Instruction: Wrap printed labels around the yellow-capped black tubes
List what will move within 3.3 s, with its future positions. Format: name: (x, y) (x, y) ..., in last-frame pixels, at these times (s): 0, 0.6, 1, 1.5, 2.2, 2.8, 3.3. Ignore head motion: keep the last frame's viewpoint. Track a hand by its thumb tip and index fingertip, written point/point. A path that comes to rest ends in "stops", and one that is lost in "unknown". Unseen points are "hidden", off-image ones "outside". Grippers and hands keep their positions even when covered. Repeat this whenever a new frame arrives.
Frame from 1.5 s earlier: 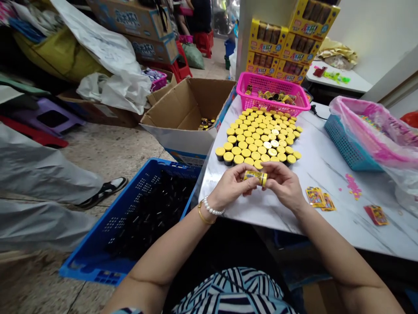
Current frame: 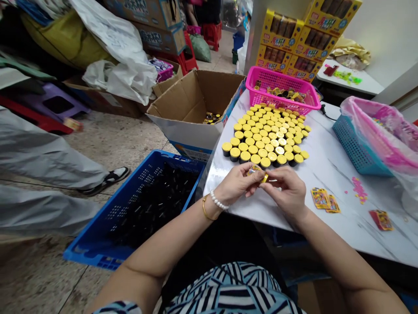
labelled yellow-capped tube: (261, 177) (264, 184) (261, 187) hidden hidden hidden hidden
printed yellow label sleeve: hidden hidden hidden hidden hidden (322, 196) (268, 202)
left hand: (267, 172)/(262, 176) (265, 175)/(264, 181) (264, 172)/(259, 185) (268, 180)/(266, 179) (274, 193)/(270, 189) (278, 193)/(272, 190) (276, 204)/(271, 196)
right hand: (262, 187)/(267, 173) (268, 189)/(270, 184) (265, 192)/(266, 188) (306, 94)/(313, 81) (313, 166)/(312, 162) (322, 197)/(320, 193) (272, 201)/(272, 204)

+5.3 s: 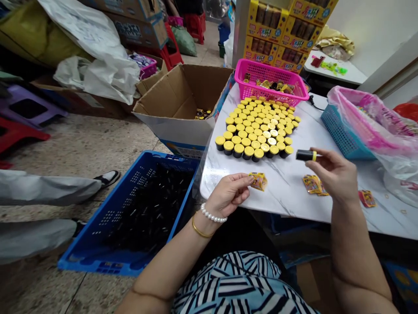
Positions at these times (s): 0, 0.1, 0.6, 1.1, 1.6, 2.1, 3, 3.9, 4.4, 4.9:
yellow-capped black tube: hidden (297, 172) (277, 179) (276, 181) (270, 184) (264, 169) (263, 174) (261, 185) (262, 177) (261, 169)
printed yellow label sleeve: (259, 181) (261, 179) (260, 179) (261, 179) (262, 180) (261, 168) (262, 174) (260, 184) (261, 177) (259, 168)
left hand: (255, 177)/(253, 181) (259, 177)/(256, 180) (259, 175)/(258, 177) (257, 174)/(255, 177) (256, 176)/(254, 173) (271, 175)/(270, 170) (264, 168)/(261, 170) (264, 169)/(261, 179) (264, 167)/(259, 177) (268, 168)/(262, 171)

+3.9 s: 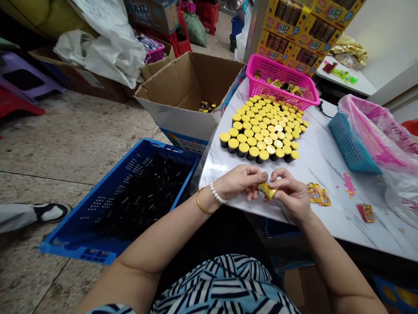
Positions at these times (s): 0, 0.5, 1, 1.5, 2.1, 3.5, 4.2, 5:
yellow-capped black tube: (266, 190) (268, 182) (267, 173) (266, 174) (269, 185) hidden hidden hidden
printed yellow label sleeve: (265, 188) (267, 181) (265, 171) (265, 173) (268, 184) hidden hidden hidden
left hand: (271, 173)/(266, 183) (272, 171)/(264, 181) (275, 172)/(267, 175) (275, 176)/(269, 173) (273, 174)/(268, 184) (259, 185)/(265, 183) (272, 199)/(266, 199) (266, 190)/(262, 191)
right hand: (273, 194)/(272, 187) (272, 189)/(274, 179) (269, 182)/(274, 172) (270, 181)/(271, 171) (273, 189)/(275, 181) (323, 180)/(320, 177) (277, 199)/(282, 185) (272, 198)/(272, 189)

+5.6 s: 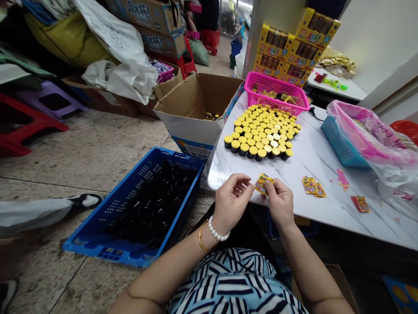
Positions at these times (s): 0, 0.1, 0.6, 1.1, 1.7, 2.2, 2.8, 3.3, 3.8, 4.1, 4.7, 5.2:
printed yellow label sleeve: (263, 183) (262, 185) (261, 185) (259, 186) (258, 185) (258, 187) (250, 188) (248, 174) (252, 165) (255, 167) (282, 146) (286, 143)
yellow-capped black tube: (261, 154) (261, 154) (261, 154) (261, 154) (261, 154) (261, 154) (261, 154) (258, 159) (267, 168) (267, 169) (292, 153) (293, 148)
left hand: (255, 186)/(251, 180) (252, 184)/(251, 182) (255, 183)/(255, 186) (253, 183)/(251, 184) (249, 191)/(251, 184) (252, 188)/(250, 183) (248, 184)/(245, 186) (247, 171)/(246, 174) (252, 162)/(250, 164) (255, 162)/(254, 166) (282, 145)/(275, 146) (294, 150)/(292, 142)
right hand: (265, 181)/(261, 189) (266, 181)/(261, 190) (263, 185)/(260, 191) (261, 184)/(258, 191) (257, 186)/(256, 186) (256, 189)/(257, 190) (253, 187)/(253, 185) (257, 161)/(258, 160) (271, 167)/(269, 160) (269, 170)/(270, 163) (293, 159)/(300, 145) (298, 156)/(303, 143)

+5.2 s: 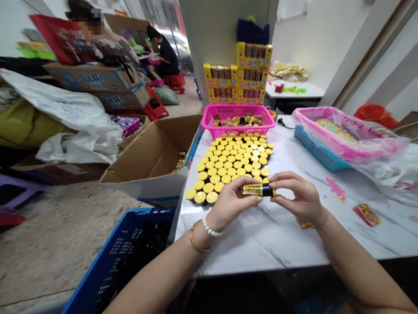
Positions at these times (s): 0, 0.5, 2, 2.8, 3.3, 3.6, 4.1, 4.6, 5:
printed yellow label sleeve: (253, 189) (252, 192) (253, 198) (259, 201) (251, 198) stops
yellow-capped black tube: (265, 190) (257, 192) (255, 199) (260, 202) (251, 199) stops
left hand: (264, 199)/(260, 185) (260, 197)/(260, 185) (258, 203)/(260, 191) (259, 198)/(259, 195) (251, 185)/(249, 200) (257, 197)/(254, 192) (260, 207)/(261, 190) (256, 203)/(253, 188) (258, 205)/(259, 192)
right hand: (272, 200)/(271, 187) (264, 202)/(263, 190) (261, 195)/(258, 198) (265, 203)/(264, 195) (261, 207)/(259, 192) (260, 205)/(262, 193) (260, 198)/(259, 194) (260, 205)/(260, 190) (259, 205)/(261, 191)

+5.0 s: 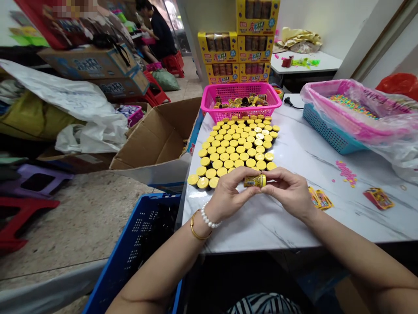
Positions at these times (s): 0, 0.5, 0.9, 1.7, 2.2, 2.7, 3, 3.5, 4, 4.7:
printed yellow label sleeve: (253, 181) (259, 175) (259, 182) (262, 192) (261, 194) (264, 187) (260, 177) (258, 175) (258, 177) (257, 179)
yellow-capped black tube: (256, 181) (261, 175) (262, 184) (264, 195) (263, 197) (266, 189) (263, 180) stops
left hand: (261, 189)/(262, 176) (262, 186)/(255, 158) (260, 181)/(259, 181) (259, 180)/(256, 191) (261, 180)/(261, 196) (261, 179)/(263, 182) (257, 177)/(250, 169) (255, 178)/(249, 176) (256, 181)/(250, 181) (260, 186)/(259, 173)
right hand: (262, 190)/(264, 176) (268, 183)/(264, 168) (269, 189)/(269, 182) (269, 198)/(267, 186) (266, 202)/(266, 196) (272, 195)/(271, 187) (264, 191)/(266, 175) (262, 189)/(268, 175) (264, 187)/(266, 174) (265, 182)/(264, 174)

